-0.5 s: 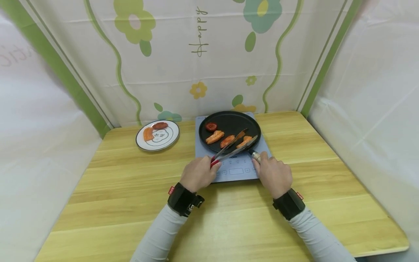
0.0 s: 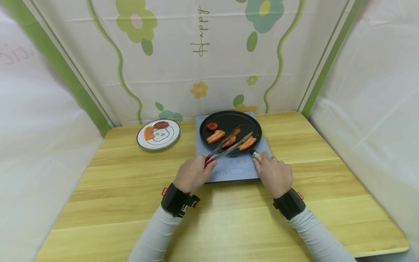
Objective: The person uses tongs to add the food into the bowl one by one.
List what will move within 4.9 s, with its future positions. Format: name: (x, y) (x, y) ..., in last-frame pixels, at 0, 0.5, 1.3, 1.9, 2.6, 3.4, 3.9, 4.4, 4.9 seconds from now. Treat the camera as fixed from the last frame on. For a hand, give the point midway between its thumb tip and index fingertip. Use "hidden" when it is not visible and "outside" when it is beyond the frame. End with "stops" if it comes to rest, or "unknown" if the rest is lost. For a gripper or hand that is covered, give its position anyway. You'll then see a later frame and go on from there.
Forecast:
metal tongs with red handles: (226, 147) (214, 144) (182, 135) (162, 134) (149, 138) (143, 142) stops
left hand: (210, 169) (198, 168) (169, 158) (150, 156) (139, 160) (135, 163) stops

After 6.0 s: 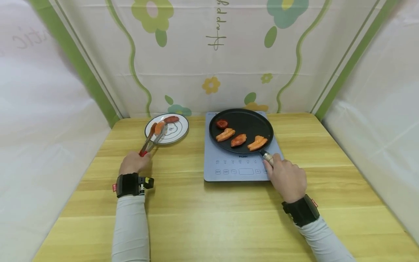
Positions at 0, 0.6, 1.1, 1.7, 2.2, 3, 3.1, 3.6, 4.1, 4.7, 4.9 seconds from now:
metal tongs with red handles: (152, 140) (151, 140) (149, 137) (148, 136) (148, 135) (153, 133) (154, 132) (157, 132) (159, 131) (164, 130) (167, 128)
orange pork belly slice: (159, 127) (159, 127) (156, 125) (154, 123) (155, 121) (162, 118) (164, 118) (167, 117) (170, 116) (175, 114) (178, 113)
left hand: (144, 160) (141, 159) (139, 158) (137, 157) (137, 157) (142, 154) (143, 154) (145, 153) (147, 153) (152, 152) (153, 151)

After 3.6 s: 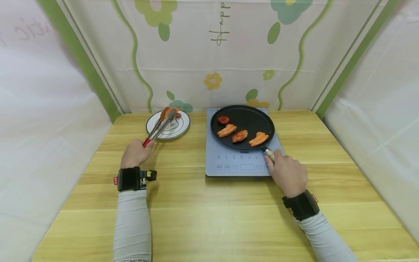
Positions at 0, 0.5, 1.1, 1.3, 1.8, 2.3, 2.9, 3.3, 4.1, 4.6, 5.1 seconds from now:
metal tongs with red handles: (159, 127) (162, 126) (167, 125) (169, 124) (173, 123) (180, 122) (187, 121) (194, 121) (203, 120) (209, 118) (214, 118)
orange pork belly slice: (170, 112) (173, 111) (178, 109) (181, 108) (187, 108) (194, 107) (201, 105) (210, 104) (219, 103) (225, 103) (230, 104)
left hand: (147, 148) (149, 147) (154, 147) (155, 146) (161, 144) (165, 145) (172, 143) (178, 142) (187, 139) (193, 136) (199, 134)

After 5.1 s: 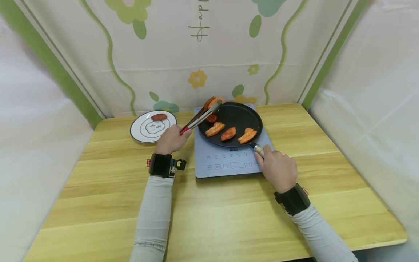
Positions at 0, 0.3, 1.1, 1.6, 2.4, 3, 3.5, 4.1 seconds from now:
metal tongs with red handles: (200, 117) (202, 118) (206, 120) (207, 119) (200, 116) (189, 119) (171, 123) (149, 130)
orange pork belly slice: (215, 102) (217, 104) (220, 107) (220, 108) stops
left hand: (185, 136) (187, 136) (192, 137) (193, 136) (187, 135) (173, 140) (156, 143) (137, 148)

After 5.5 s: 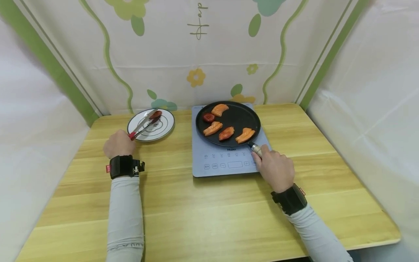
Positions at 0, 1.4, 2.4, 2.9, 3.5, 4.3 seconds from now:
left hand: (126, 144) (128, 151) (131, 150) (132, 152) stops

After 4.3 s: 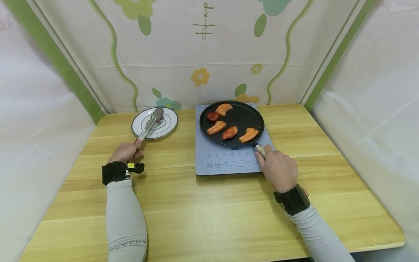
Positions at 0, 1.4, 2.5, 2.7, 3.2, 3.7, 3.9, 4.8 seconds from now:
metal tongs with red handles: (149, 126) (154, 122) (166, 121) (168, 119) (174, 119) (181, 120) (184, 120) (194, 122)
dark red meat piece: (158, 116) (168, 110) (181, 109) (183, 107) (189, 109) (196, 110) (200, 110) (213, 111)
left hand: (140, 148) (143, 143) (153, 141) (154, 141) (159, 141) (165, 141) (167, 141) (177, 141)

